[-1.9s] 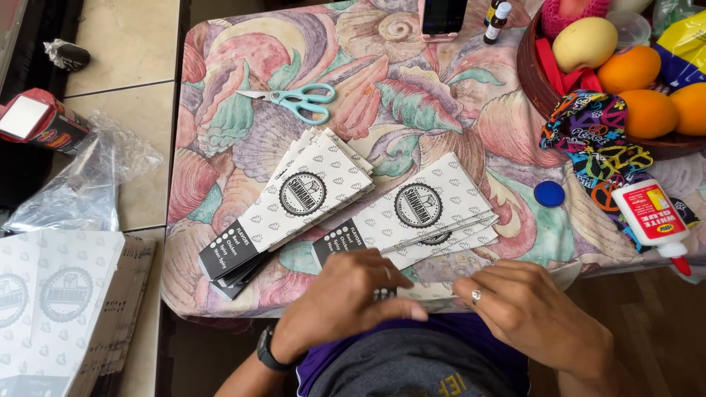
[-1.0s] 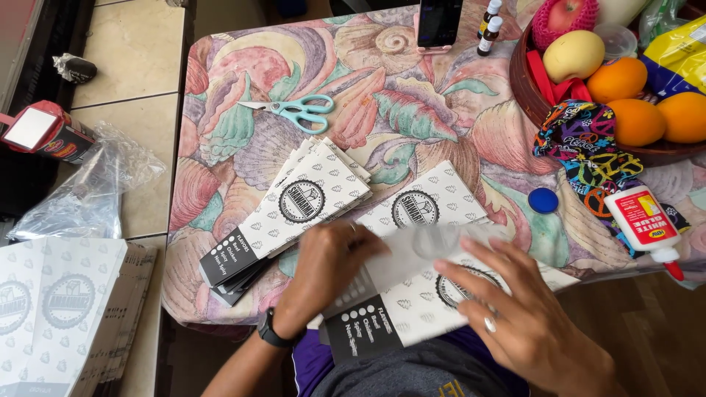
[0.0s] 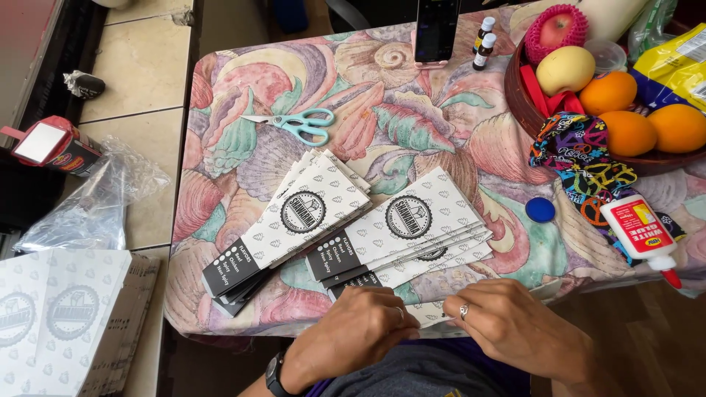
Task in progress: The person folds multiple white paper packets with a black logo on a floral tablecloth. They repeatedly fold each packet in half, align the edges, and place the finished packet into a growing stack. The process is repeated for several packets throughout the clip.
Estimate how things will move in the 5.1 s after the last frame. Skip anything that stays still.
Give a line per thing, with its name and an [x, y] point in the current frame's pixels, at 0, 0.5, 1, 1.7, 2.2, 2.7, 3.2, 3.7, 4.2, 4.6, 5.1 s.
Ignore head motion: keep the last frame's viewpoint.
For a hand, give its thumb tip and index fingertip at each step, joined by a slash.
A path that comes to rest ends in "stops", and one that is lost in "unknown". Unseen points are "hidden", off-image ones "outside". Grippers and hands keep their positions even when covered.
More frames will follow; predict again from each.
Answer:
bunch of white logo packets: [432, 313] [426, 329] [450, 326] [447, 311] [447, 323] [464, 355] [440, 295] [464, 306] [477, 333] [439, 293] [431, 322]
white packet with black logo: hidden hidden [417, 271] [405, 220] [405, 220] hidden hidden hidden hidden hidden hidden
white packet with black logo: hidden hidden hidden [454, 273] [430, 253] [401, 209] [398, 217] [398, 217] hidden hidden hidden
white packet with black logo: hidden hidden hidden hidden hidden hidden hidden [409, 276] [394, 215] stops
left hand: [422, 332]/[412, 327] [416, 317]/[406, 316] [379, 256]/[372, 255] [417, 299]/[405, 293] [380, 251]/[372, 251] [380, 235]/[371, 236] [421, 339]/[412, 329] [381, 259]/[381, 261] [390, 260]/[368, 255] [423, 311]/[415, 309] [420, 312]/[411, 306]
right hand: [453, 312]/[464, 321] [438, 303]/[441, 293] [473, 347]/[480, 348] [482, 292]/[484, 298] [493, 363]/[500, 363] [504, 379]/[521, 390] [464, 301]/[470, 315] [495, 320]/[496, 318] [513, 338]/[514, 336] [462, 288]/[464, 292] [454, 289]/[463, 292]

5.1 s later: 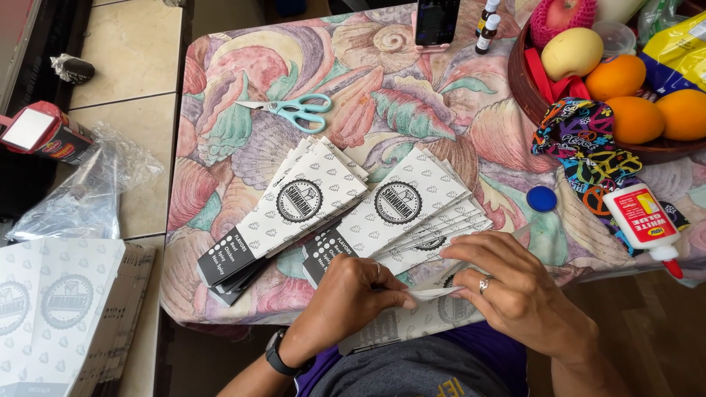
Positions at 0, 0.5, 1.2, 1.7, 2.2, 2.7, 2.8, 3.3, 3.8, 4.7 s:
bunch of white logo packets: [428, 314] [466, 343] [430, 293] [420, 322] [463, 347] [432, 305] [430, 288] [422, 302] [446, 318] [400, 240]
white packet with black logo: hidden [405, 224] [397, 211] [397, 211] [397, 211] hidden hidden hidden hidden hidden
left hand: [417, 304]/[408, 298] [353, 205]/[342, 210] [414, 315]/[402, 307] [415, 311]/[405, 305] [351, 203]/[342, 208] [401, 301]/[392, 293] [419, 326]/[403, 302] [398, 291]/[386, 298] [343, 220]/[345, 217] [302, 241]/[306, 224]
right hand: [452, 280]/[462, 284] [500, 395]/[488, 381] [452, 289]/[465, 304] [442, 289]/[442, 281] outside/[480, 374] [463, 299]/[465, 300] [457, 287]/[453, 294] [438, 285]/[442, 281] [486, 356]/[463, 327] [420, 273]/[407, 245]

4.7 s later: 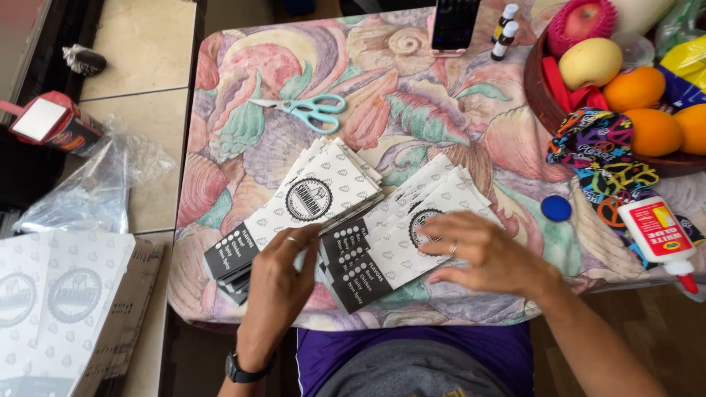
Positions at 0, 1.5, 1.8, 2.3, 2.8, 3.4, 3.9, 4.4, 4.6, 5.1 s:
stack of folded white logo packets: [410, 226] [428, 250] [428, 252] [425, 244] [424, 248] [428, 254] [491, 181] [458, 229] [459, 213] [459, 253]
left hand: [317, 243]/[321, 227] [385, 289]/[385, 227] [388, 290]/[395, 223] [401, 263]/[398, 225] [399, 273]/[384, 225] [387, 291]/[384, 225] [476, 263]/[410, 183] [443, 251]/[407, 198] [428, 237]/[420, 209] [442, 319]/[427, 325]
right hand: [432, 279]/[421, 251] [468, 282]/[427, 212] [469, 282]/[426, 213] [410, 261]/[404, 221] [450, 266]/[448, 216] [442, 248]/[451, 237] [455, 238]/[477, 201] [421, 252]/[435, 221] [412, 253]/[421, 230] [471, 241]/[459, 228]

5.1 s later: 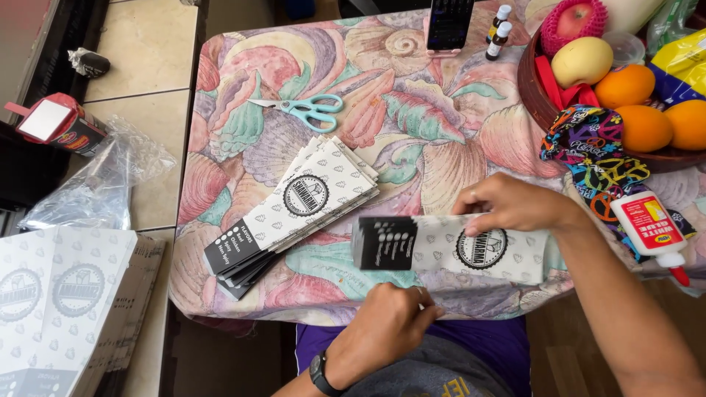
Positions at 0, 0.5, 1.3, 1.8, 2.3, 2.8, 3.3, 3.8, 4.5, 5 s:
stack of folded white logo packets: [455, 246] [435, 237] [439, 242] [447, 239] [439, 243] [419, 253] [428, 254] stops
bunch of white logo packets: [293, 205] [293, 205] [293, 205] [293, 205] [293, 205] [293, 205] [295, 205] [323, 210] [404, 260] [403, 287]
white packet with black logo: hidden hidden hidden hidden hidden hidden hidden hidden [408, 218] [428, 227]
left hand: [438, 310]/[424, 317] [418, 272]/[420, 207] [418, 247]/[408, 232] [431, 264]/[431, 220] [411, 258]/[397, 224] [372, 261]/[371, 240] [321, 232]/[284, 186] [324, 233]/[304, 180] [371, 259]/[369, 257] [408, 267]/[394, 260]
right hand: [467, 235]/[455, 223] [463, 278]/[439, 209] [484, 267]/[449, 211] [424, 271]/[421, 221] [482, 262]/[496, 207] [451, 270]/[466, 213] [443, 271]/[460, 215] [466, 246]/[469, 214] [458, 255]/[466, 218] [420, 261]/[420, 252]

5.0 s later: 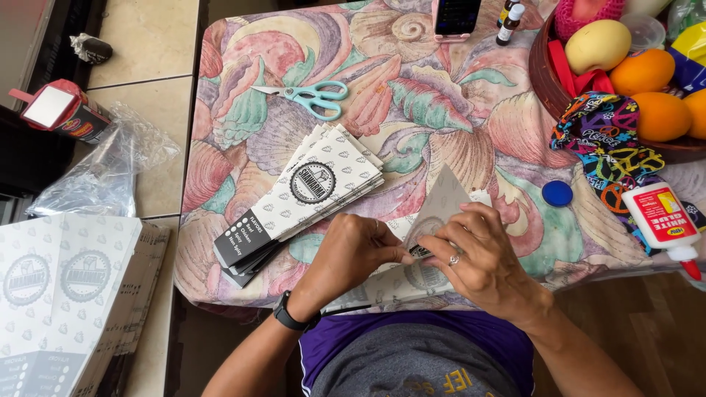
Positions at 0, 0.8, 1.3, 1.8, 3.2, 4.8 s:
bunch of white logo packets: [406, 276] [457, 371] [444, 354] [440, 334] [455, 357] hidden
white packet with black logo: [432, 215] [436, 215] [428, 237] [430, 241] [430, 241] hidden
left hand: [411, 256]/[397, 249] [419, 222]/[425, 226] [408, 262]/[410, 250] [410, 283]/[413, 276] [398, 230]/[400, 235] [387, 196]/[378, 199]
right hand: [424, 250]/[424, 241] [484, 386]/[526, 395] [475, 369]/[485, 367] [481, 339]/[478, 342] [494, 384]/[490, 374] unknown

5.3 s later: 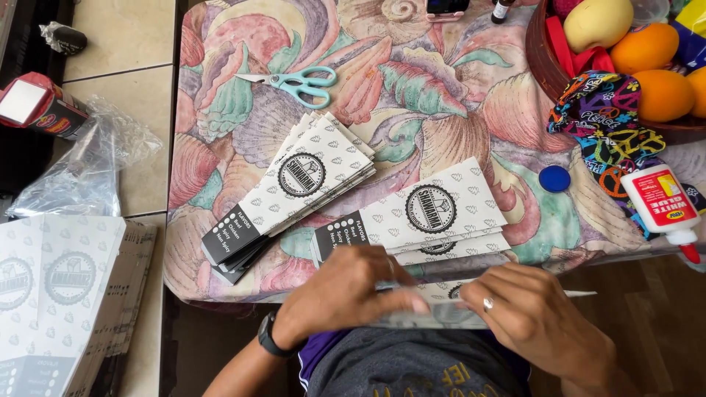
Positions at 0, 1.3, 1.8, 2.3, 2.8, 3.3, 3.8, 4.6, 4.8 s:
bunch of white logo packets: [439, 307] [454, 315] [426, 282] [421, 298] [463, 362] [431, 289] [428, 298] [427, 307] [431, 289]
white packet with black logo: hidden [417, 201] [412, 218] [412, 218] hidden hidden hidden hidden hidden
left hand: [419, 301]/[409, 284] [388, 232]/[382, 230] [414, 288]/[403, 288] [411, 281]/[404, 278] [385, 211]/[374, 218] [421, 295]/[404, 301] [417, 293]/[411, 290] [408, 269]/[393, 259] [422, 307]/[412, 294]
right hand: [467, 290]/[475, 304] [488, 331]/[480, 327] [448, 276]/[448, 275] [449, 293]/[463, 290] [491, 377]/[486, 376] [442, 293]/[458, 289] [444, 293]/[459, 288] [451, 304]/[472, 308] [443, 286]/[460, 291]

